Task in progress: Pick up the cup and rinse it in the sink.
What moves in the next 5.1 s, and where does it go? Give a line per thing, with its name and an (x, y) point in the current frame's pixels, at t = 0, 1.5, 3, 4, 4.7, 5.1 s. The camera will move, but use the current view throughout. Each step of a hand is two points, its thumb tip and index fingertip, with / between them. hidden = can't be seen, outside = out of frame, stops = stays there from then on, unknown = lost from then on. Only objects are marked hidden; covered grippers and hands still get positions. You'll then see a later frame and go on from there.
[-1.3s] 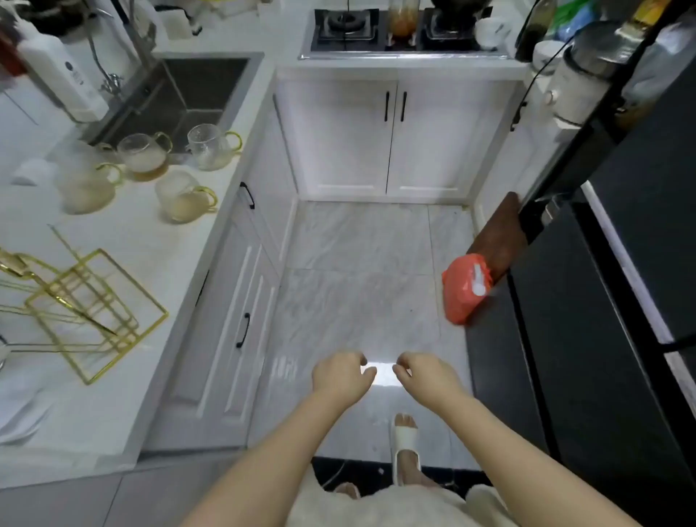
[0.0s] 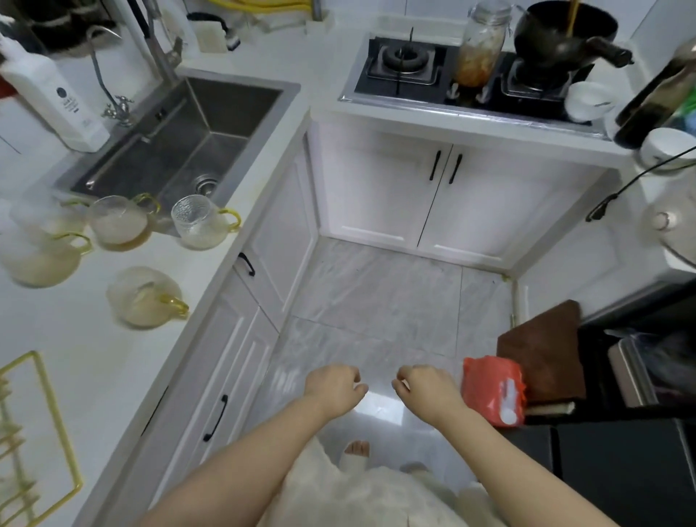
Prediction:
textured glass cup with yellow handle: (198, 221) (198, 221) (198, 221) (197, 215) (183, 190) (184, 130)
left hand: (363, 380)/(356, 376) (342, 203)/(338, 212) (264, 115)/(257, 125) (197, 178)/(162, 206) (199, 161)/(162, 175) (194, 119)/(158, 122)
right hand: (397, 374)/(404, 378) (366, 190)/(368, 196) (274, 110)/(275, 119) (211, 184)/(185, 191) (199, 173)/(164, 174) (193, 115)/(169, 111)

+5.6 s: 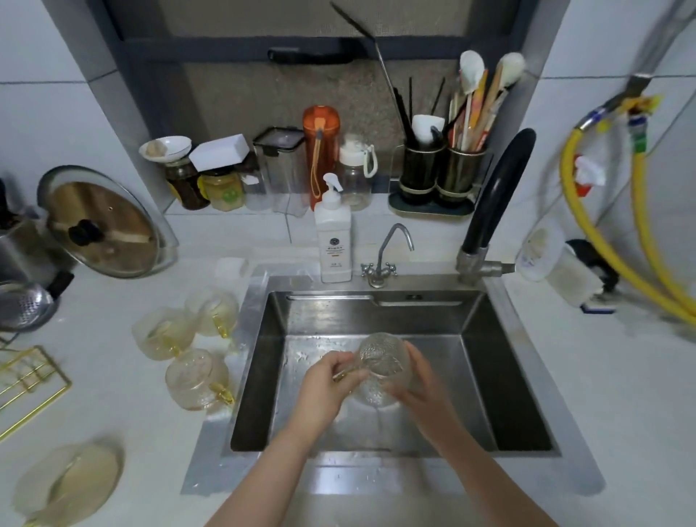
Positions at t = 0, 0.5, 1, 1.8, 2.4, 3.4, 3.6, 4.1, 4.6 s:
textured glass cup with yellow handle: (382, 367) (402, 353) (415, 321) (406, 308) (429, 324) (459, 299) (458, 298) (465, 311) (452, 321)
left hand: (365, 373)/(356, 360) (381, 362)/(370, 361) (399, 341)/(391, 330) (393, 328)/(400, 301) (412, 329)/(402, 329) (427, 307)/(425, 316) (425, 305)/(422, 315) (432, 318)/(428, 324) (421, 323)/(421, 324)
right hand: (380, 379)/(388, 346) (401, 377)/(414, 336) (424, 327)/(418, 310) (416, 317)/(417, 300) (448, 313)/(441, 320) (518, 270)/(509, 276) (503, 276)/(500, 281) (455, 346)/(462, 307) (436, 342)/(447, 311)

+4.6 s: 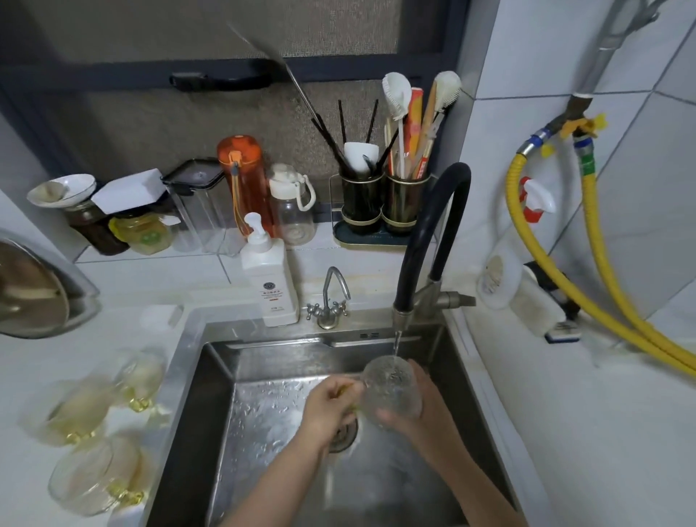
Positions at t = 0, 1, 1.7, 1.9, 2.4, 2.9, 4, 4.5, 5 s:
textured glass cup with yellow handle: (390, 390) (410, 363) (397, 357) (390, 376) (370, 378) (373, 405) (396, 364) (411, 374) (409, 370)
left hand: (362, 385)/(361, 386) (407, 373)/(397, 339) (389, 361)/(383, 332) (379, 382)/(374, 357) (364, 366)/(355, 350) (373, 381)/(357, 364) (384, 365)/(379, 343) (388, 361)/(392, 350) (388, 347)/(393, 346)
right hand: (376, 412)/(391, 369) (407, 369)/(414, 343) (393, 361)/(400, 337) (386, 381)/(392, 360) (373, 369)/(373, 351) (386, 374)/(388, 399) (394, 372)/(399, 340) (404, 371)/(406, 353) (402, 379)/(413, 349)

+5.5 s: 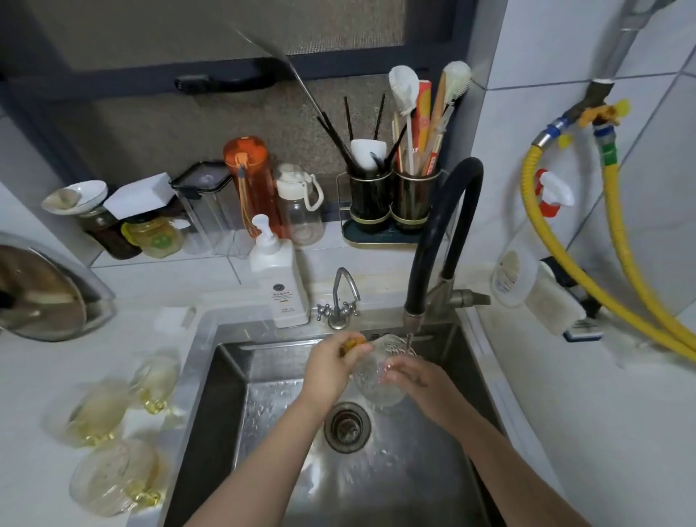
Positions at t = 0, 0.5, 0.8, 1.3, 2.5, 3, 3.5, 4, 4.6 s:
textured glass cup with yellow handle: (384, 371) (388, 358) (392, 362) (384, 365) (393, 355) (395, 364) (394, 365) (384, 370) (395, 381)
left hand: (372, 344)/(369, 339) (387, 331)/(365, 311) (397, 342)/(378, 325) (375, 326)/(368, 324) (399, 334)/(378, 315) (387, 338)/(373, 341) (391, 335)/(377, 339) (366, 328)/(362, 333) (364, 350)/(361, 343)
right hand: (387, 373)/(379, 372) (392, 356)/(380, 346) (394, 353)/(382, 350) (380, 352)/(376, 361) (391, 328)/(380, 345) (375, 376)/(371, 385) (375, 386)/(368, 364) (386, 375)/(375, 359) (393, 380)/(403, 344)

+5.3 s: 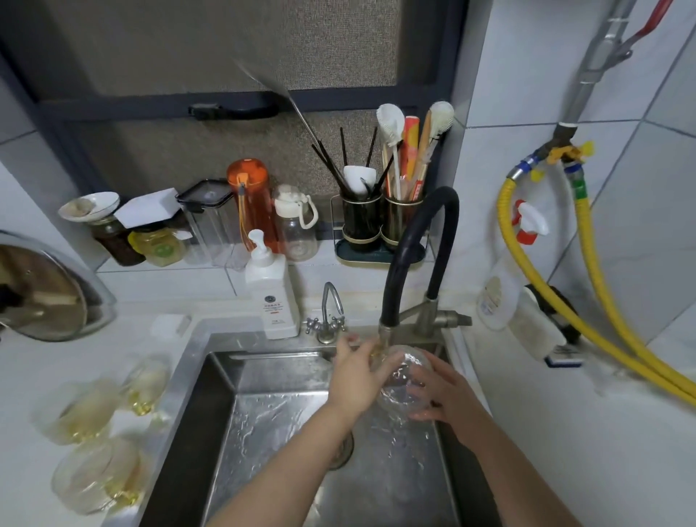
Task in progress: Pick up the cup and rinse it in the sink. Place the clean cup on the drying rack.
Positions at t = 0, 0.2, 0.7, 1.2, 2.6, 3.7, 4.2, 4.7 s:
textured glass cup with yellow handle: (402, 380) (397, 385) (403, 372) (399, 358) (306, 425) outside outside outside
left hand: (402, 355)/(386, 348) (388, 369)/(365, 375) (382, 377)/(373, 363) (376, 368)/(375, 354) (283, 437)/(278, 432) outside outside outside
right hand: (409, 372)/(406, 352) (404, 365)/(399, 362) (408, 355)/(403, 353) (437, 334)/(446, 323) (307, 433)/(320, 415) outside outside outside

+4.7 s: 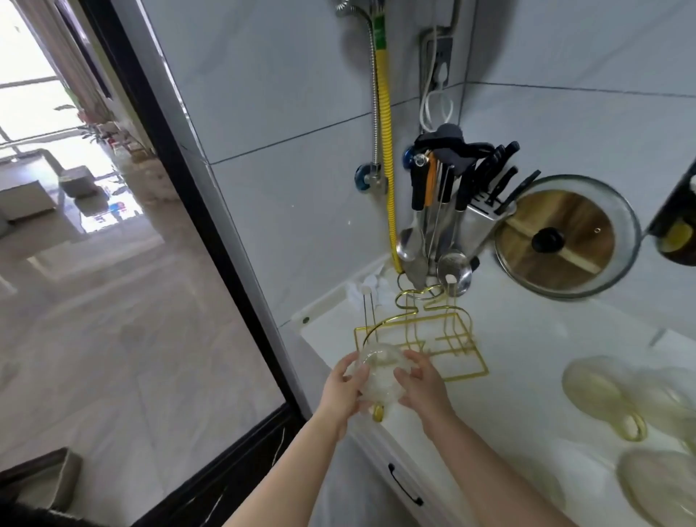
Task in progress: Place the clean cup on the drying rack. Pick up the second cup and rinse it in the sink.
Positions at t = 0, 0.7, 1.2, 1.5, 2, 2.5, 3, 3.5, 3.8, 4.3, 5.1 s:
textured glass cup with yellow handle: (382, 374) (386, 357) (385, 358) (385, 358) (385, 358) (385, 358) hidden hidden hidden hidden hidden
textured glass cup with yellow handle: (531, 481) (531, 481) (531, 481) (531, 481) (538, 499) outside outside outside outside outside outside
left hand: (371, 363)/(365, 354) (375, 365)/(361, 363) (406, 402)/(395, 400) (490, 477)/(492, 447) (517, 485)/(521, 460) outside outside outside outside outside outside
right hand: (395, 370)/(399, 351) (407, 367)/(420, 354) (506, 428)/(509, 409) (556, 504)/(568, 475) (534, 526)/(578, 493) outside outside outside outside outside outside

